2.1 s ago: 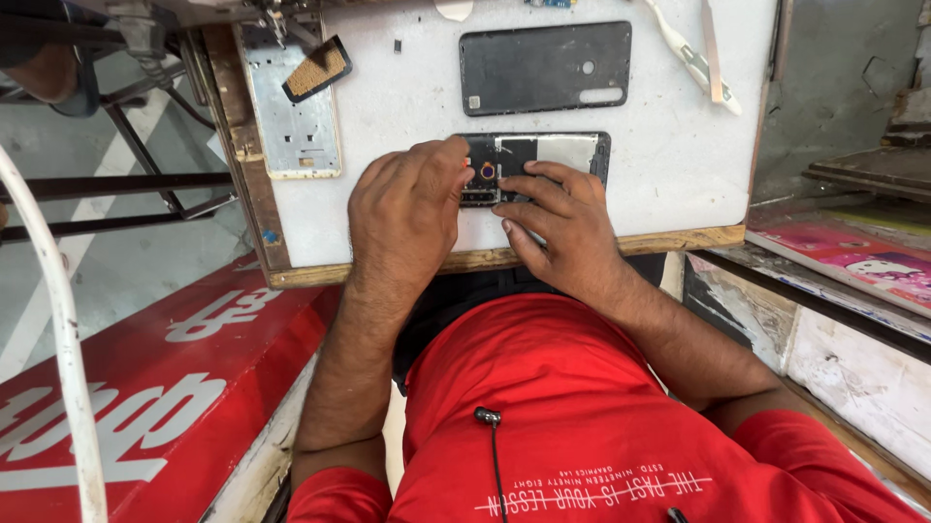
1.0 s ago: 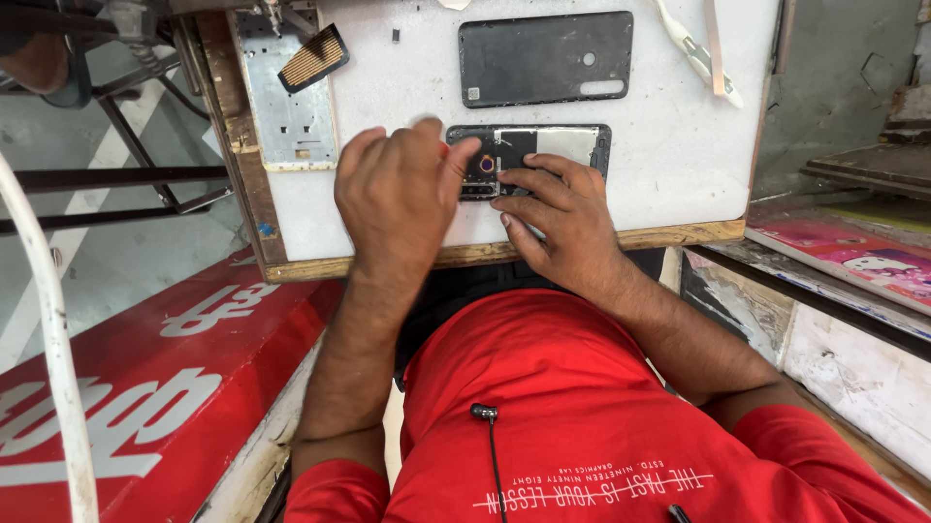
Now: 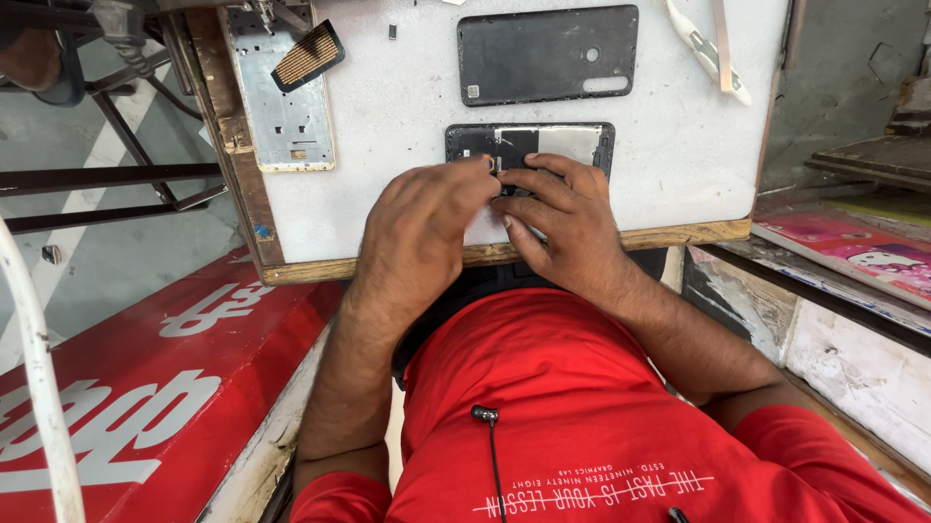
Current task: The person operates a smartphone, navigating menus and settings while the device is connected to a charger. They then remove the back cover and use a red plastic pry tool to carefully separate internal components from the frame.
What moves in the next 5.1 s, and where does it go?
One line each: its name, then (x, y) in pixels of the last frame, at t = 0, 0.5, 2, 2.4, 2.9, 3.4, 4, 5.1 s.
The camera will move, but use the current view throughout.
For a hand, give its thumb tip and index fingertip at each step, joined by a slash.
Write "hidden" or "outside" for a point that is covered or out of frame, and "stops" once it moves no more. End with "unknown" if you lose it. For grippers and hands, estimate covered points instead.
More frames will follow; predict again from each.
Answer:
red screwdriver with orange tip: (447, 176) (466, 176) (436, 172) (457, 179) (491, 170) (488, 166) (492, 170) (458, 188)
left hand: (472, 196)/(480, 173) (465, 182)/(458, 155) (460, 165)/(425, 149) (476, 173)/(441, 153) (494, 182)/(493, 159) (509, 172)/(496, 145) (499, 176)/(502, 145) (474, 181)/(443, 158)
right hand: (510, 221)/(501, 209) (511, 221)/(499, 206) (515, 218)/(503, 203) (524, 203)/(516, 186) (520, 202)/(514, 183) (521, 204)/(515, 186) (520, 202)/(510, 182) (518, 198)/(510, 179)

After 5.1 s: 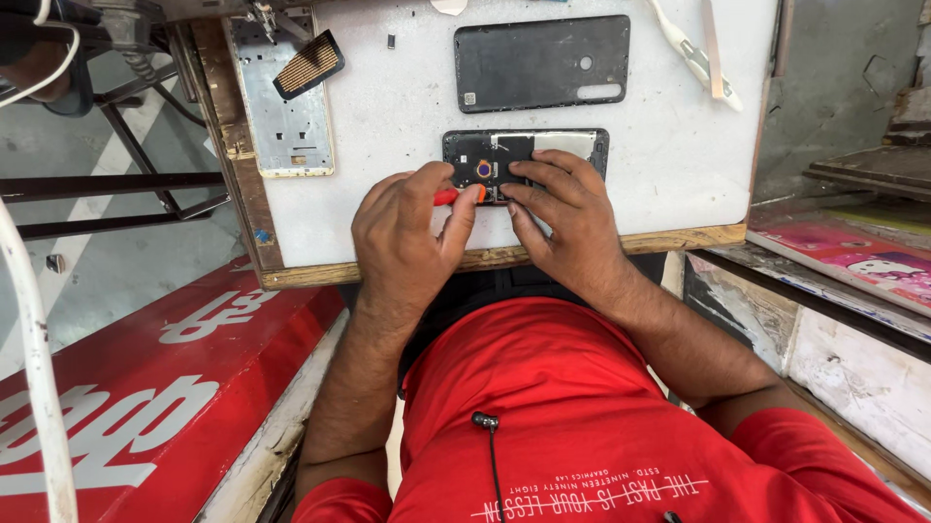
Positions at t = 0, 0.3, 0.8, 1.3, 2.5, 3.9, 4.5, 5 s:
red screwdriver with orange tip: (454, 196) (394, 189) (414, 190) (443, 183) hidden (405, 183) (403, 190) (401, 197)
left hand: (470, 190)/(439, 167) (412, 183)/(378, 161) (431, 182)/(396, 159) (446, 192)/(439, 173) (449, 184)/(464, 162) (422, 175)/(382, 150) (454, 188)/(468, 156) (423, 185)/(384, 163)

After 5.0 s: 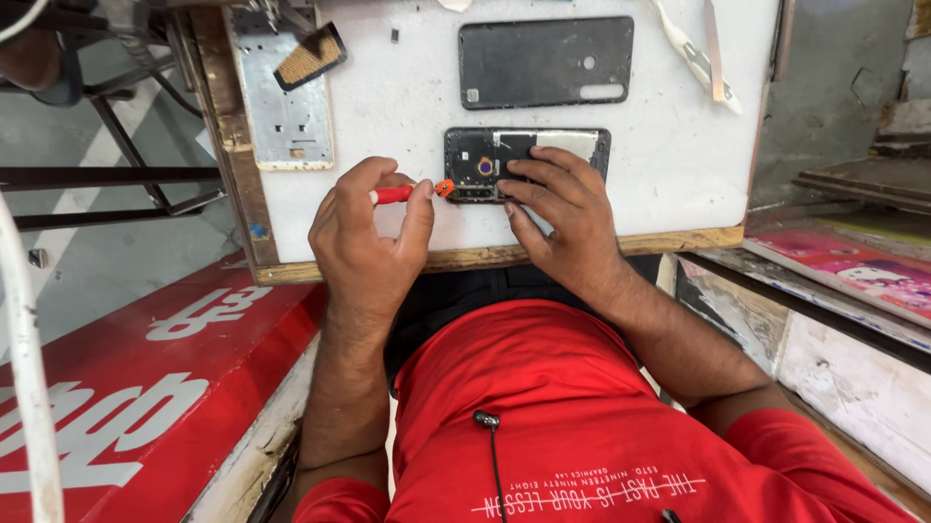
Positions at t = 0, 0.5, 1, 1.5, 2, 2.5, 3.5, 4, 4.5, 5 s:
red screwdriver with orange tip: (406, 193) (407, 203) (451, 198) (455, 211) hidden hidden hidden hidden (441, 207) hidden
left hand: (428, 183)/(391, 159) (424, 192)/(392, 175) (445, 219)/(455, 205) (446, 206)/(449, 194) (453, 211)/(449, 199) (447, 206)/(450, 190) (449, 207)/(454, 181) (455, 200)/(445, 175) (462, 199)/(426, 186) (478, 210)/(475, 195)
right hand: (513, 207)/(503, 187) (513, 206)/(505, 188) (513, 207)/(505, 187) (525, 215)/(522, 162) (530, 208)/(531, 151) (511, 230)/(506, 176) (507, 236)/(505, 180) stops

